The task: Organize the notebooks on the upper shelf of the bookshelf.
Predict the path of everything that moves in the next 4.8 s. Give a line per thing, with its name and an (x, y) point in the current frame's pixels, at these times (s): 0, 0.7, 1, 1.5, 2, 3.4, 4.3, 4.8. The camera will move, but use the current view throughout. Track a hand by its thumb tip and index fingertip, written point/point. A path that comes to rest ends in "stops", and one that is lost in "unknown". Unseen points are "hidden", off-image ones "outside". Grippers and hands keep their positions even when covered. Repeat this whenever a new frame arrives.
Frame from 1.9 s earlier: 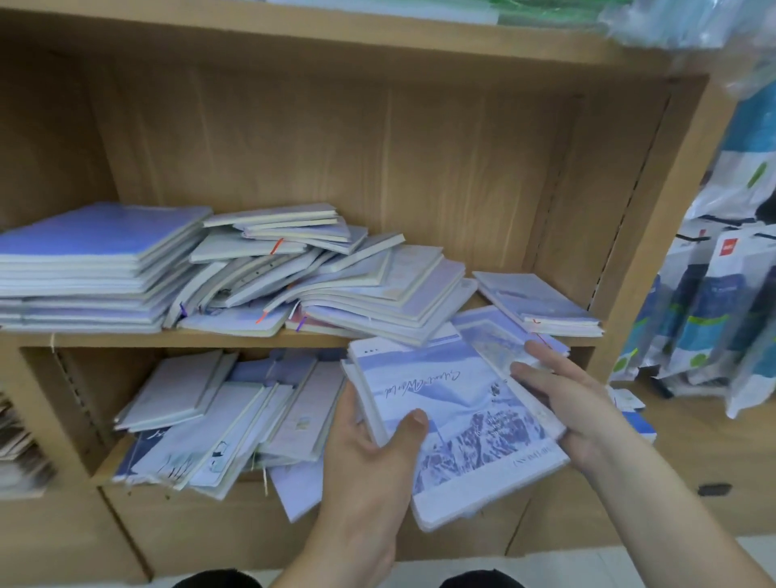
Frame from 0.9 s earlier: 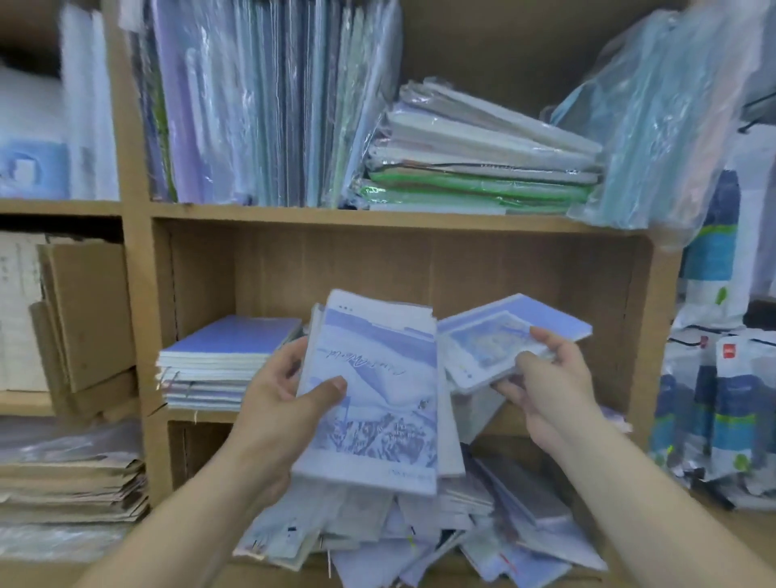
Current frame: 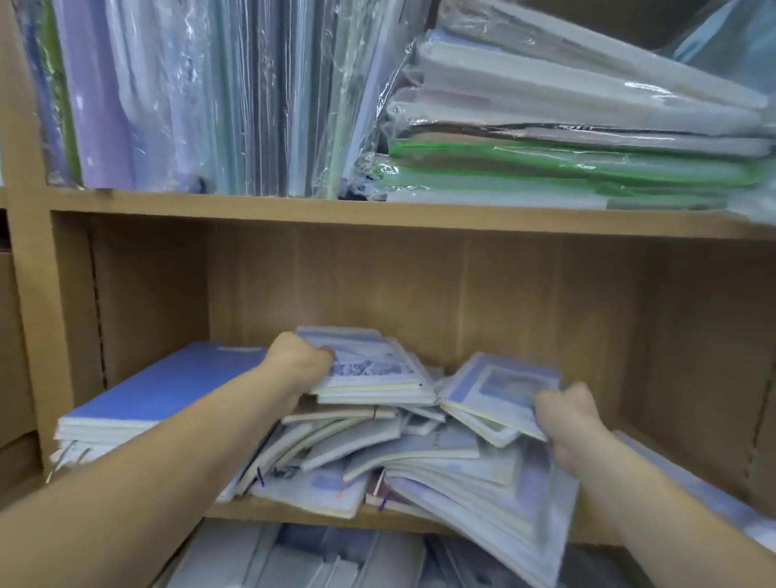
blue-white notebook with mountain cover: (361, 358) (494, 400) (494, 400) (494, 400) (494, 400) (642, 451) (730, 420) (683, 448)
white notebook with red Chinese characters: (376, 390) (372, 374) stops
small notebook bunch with blue framed-picture cover: (503, 394) (632, 394) (624, 423) (696, 375) (703, 437) (745, 497) (745, 497) hidden
left hand: (331, 344)/(315, 362) (554, 416)/(567, 390) (531, 430)/(544, 414) (585, 416)/(590, 393) (648, 486)/(624, 430) (546, 507)/(571, 468) (610, 405)/(604, 410) (637, 449)/(649, 460)
right hand: (538, 400)/(550, 389) (654, 386)/(645, 344) (624, 452)/(624, 390) (682, 420)/(705, 354) (722, 479)/(727, 424) (696, 474)/(677, 464) outside (700, 502)/(695, 464)

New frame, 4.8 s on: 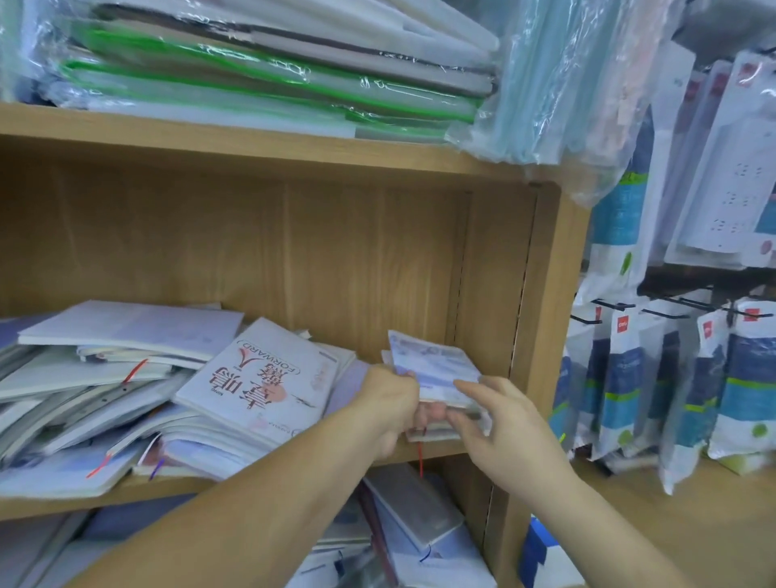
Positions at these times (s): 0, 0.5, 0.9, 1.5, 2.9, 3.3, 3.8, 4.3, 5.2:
blue-white notebook with mountain cover: (434, 367) (440, 374) (447, 379) (447, 379) hidden hidden hidden hidden hidden
white notebook with red Chinese characters: (261, 382) (261, 382) (261, 382) (318, 400) (446, 367) (445, 376) (442, 373) (462, 370) (462, 370)
lavender notebook bunch with dark spine: (133, 329) (133, 329) (133, 329) (133, 329) (133, 329) (133, 329) (133, 329) (133, 329) (175, 338)
left hand: (412, 375)/(421, 383) (424, 422)/(409, 408) (420, 425)/(402, 419) (320, 474)/(325, 422) (424, 370)/(424, 381) (449, 406)/(430, 387) (435, 401)/(412, 376) (198, 359)/(218, 352) (112, 322)/(117, 310)
right hand: (451, 412)/(456, 380) (452, 426)/(448, 399) (436, 432)/(439, 411) (383, 413)/(381, 385) (467, 409)/(471, 371) (467, 418)/(473, 400) (458, 403)/(467, 382) (268, 347)/(280, 335) (155, 345)/(197, 317)

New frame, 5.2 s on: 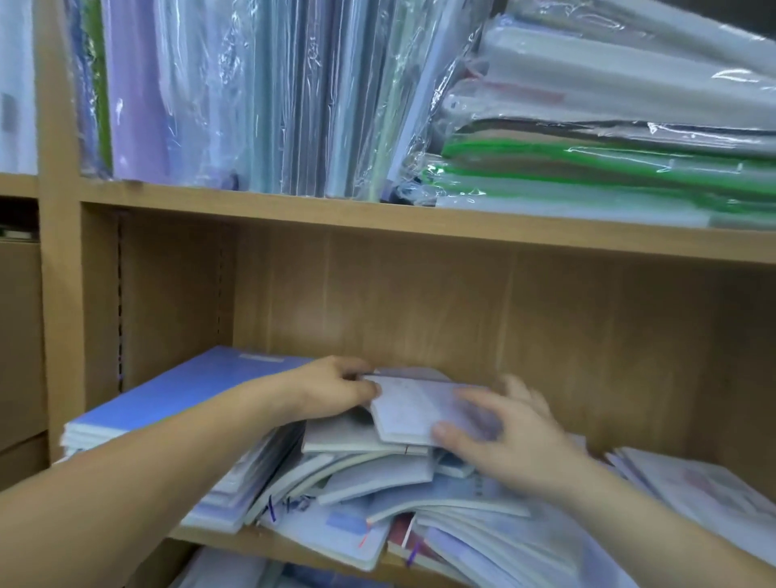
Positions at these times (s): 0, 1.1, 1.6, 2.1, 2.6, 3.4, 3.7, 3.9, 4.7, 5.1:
lavender notebook bunch with dark spine: (427, 410) (426, 423) (543, 423) (703, 470) (702, 499) (739, 510) stops
blue Silent World notebook bunch with red ribbon: hidden (359, 382) (359, 382) (359, 382) (359, 382) (359, 382) (407, 395) (416, 400) (447, 392) (514, 382)
left hand: (382, 386)/(374, 370) (387, 405)/(395, 391) (516, 434)/(541, 413) (690, 460)/(685, 481) outside/(734, 551) (442, 463)/(440, 425) (435, 443)/(401, 437) (420, 430)/(393, 431) (407, 423)/(408, 376) (492, 417)/(482, 335)
right hand: (439, 426)/(454, 394) (426, 446)/(436, 403) (612, 443)/(616, 391) outside outside (536, 476)/(527, 455) (473, 419)/(469, 422) (461, 389)/(469, 422) (489, 437)/(486, 401) (593, 443)/(638, 359)

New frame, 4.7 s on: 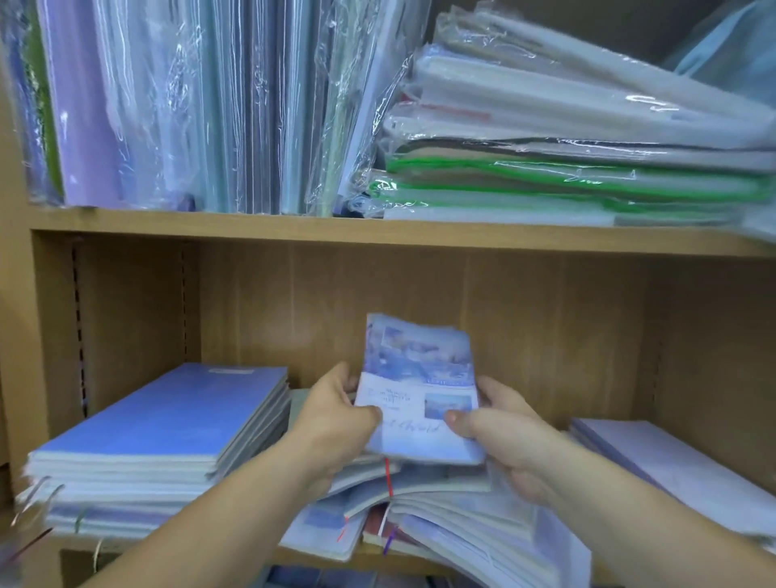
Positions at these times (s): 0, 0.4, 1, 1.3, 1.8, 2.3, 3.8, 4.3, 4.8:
blue Silent World notebook bunch with red ribbon: (418, 388) (481, 374) (514, 400) (602, 417) (643, 437) (655, 451) stops
pale green notebook with round picture: (334, 426) (334, 426) (334, 426) (334, 426) (334, 426) (334, 426) (350, 407) (468, 428) (438, 429)
white notebook with purple ribbon: hidden hidden hidden hidden hidden hidden (365, 456) (345, 440) (342, 461)
left hand: (373, 419)/(373, 376) (448, 405)/(435, 332) (500, 459)/(475, 370) (593, 453)/(604, 405) (706, 459)/(685, 473) (563, 493)/(576, 483) (305, 454)/(334, 403) (439, 477)/(447, 433) (358, 466)/(376, 418)
right hand: (449, 425)/(446, 392) (536, 420)/(569, 342) (583, 452)/(619, 390) (697, 449)/(675, 421) (719, 479)/(703, 461) (609, 481)/(598, 485) (417, 406)/(414, 426) (478, 431)/(478, 423) (451, 433)/(467, 402)

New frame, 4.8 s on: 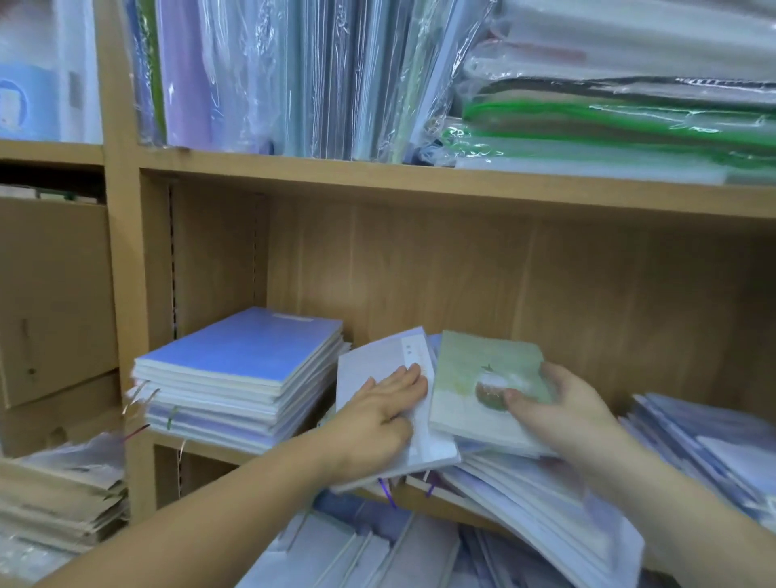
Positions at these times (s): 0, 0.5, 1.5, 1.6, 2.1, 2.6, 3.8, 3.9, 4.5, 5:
pale green notebook with round picture: (489, 388) (454, 372) (477, 377) (470, 368) (522, 344) (691, 396) (727, 418) stops
white notebook with purple ribbon: (390, 406) (385, 407) (455, 401) (467, 401) (536, 414) (759, 465) hidden hidden hidden hidden
blue Silent World notebook bunch with brown ribbon: hidden hidden (452, 399) (452, 399) (452, 399) (452, 399) (452, 399) (452, 399) (427, 379) (430, 381)
left hand: (406, 412)/(426, 372) (373, 401)/(402, 373) (430, 345)/(433, 370) (448, 347)/(454, 356) (503, 372)/(520, 335) (711, 413)/(721, 410) (522, 515)/(529, 465) (438, 462)/(440, 432) (399, 365)/(381, 410) (402, 383)/(390, 404)
right hand: (502, 392)/(521, 366) (401, 404)/(445, 359) (482, 369)/(505, 350) (478, 363)/(498, 347) (597, 359)/(593, 339) outside (573, 452)/(566, 430) (528, 441)/(523, 410) (426, 411)/(432, 384) (430, 380)/(452, 390)

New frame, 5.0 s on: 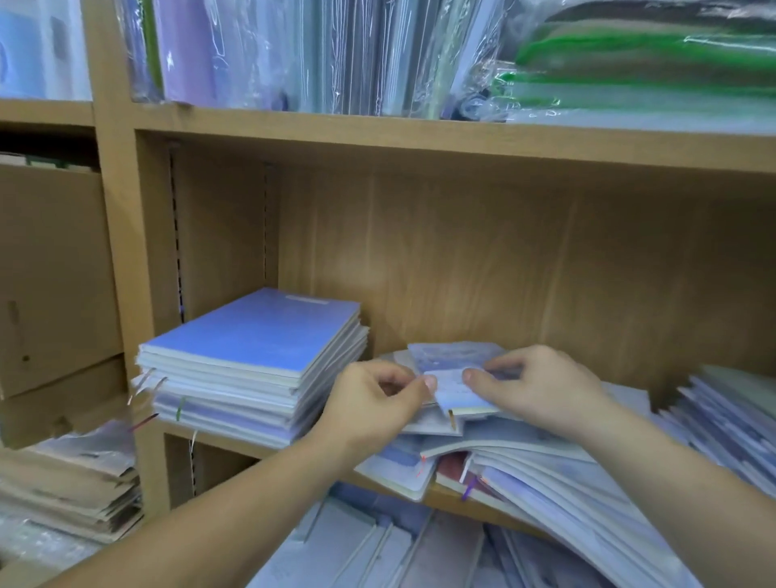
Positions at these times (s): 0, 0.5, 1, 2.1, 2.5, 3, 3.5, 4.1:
blue Silent World notebook bunch with brown ribbon: (463, 373) (444, 374) (431, 384) (691, 408) outside outside outside outside
pale gray-green notebook: (406, 392) (406, 392) (406, 392) (406, 392) (406, 392) (406, 392) (406, 392) (419, 360)
left hand: (433, 375)/(418, 398) (414, 390)/(381, 357) (442, 389)/(435, 382) (617, 398)/(657, 398) outside outside (441, 441)/(408, 394) (403, 386)/(412, 370)
right hand: (465, 372)/(486, 382) (452, 377)/(472, 367) (479, 378)/(469, 382) (714, 428)/(700, 385) outside outside (548, 449)/(542, 420) (505, 375)/(491, 386)

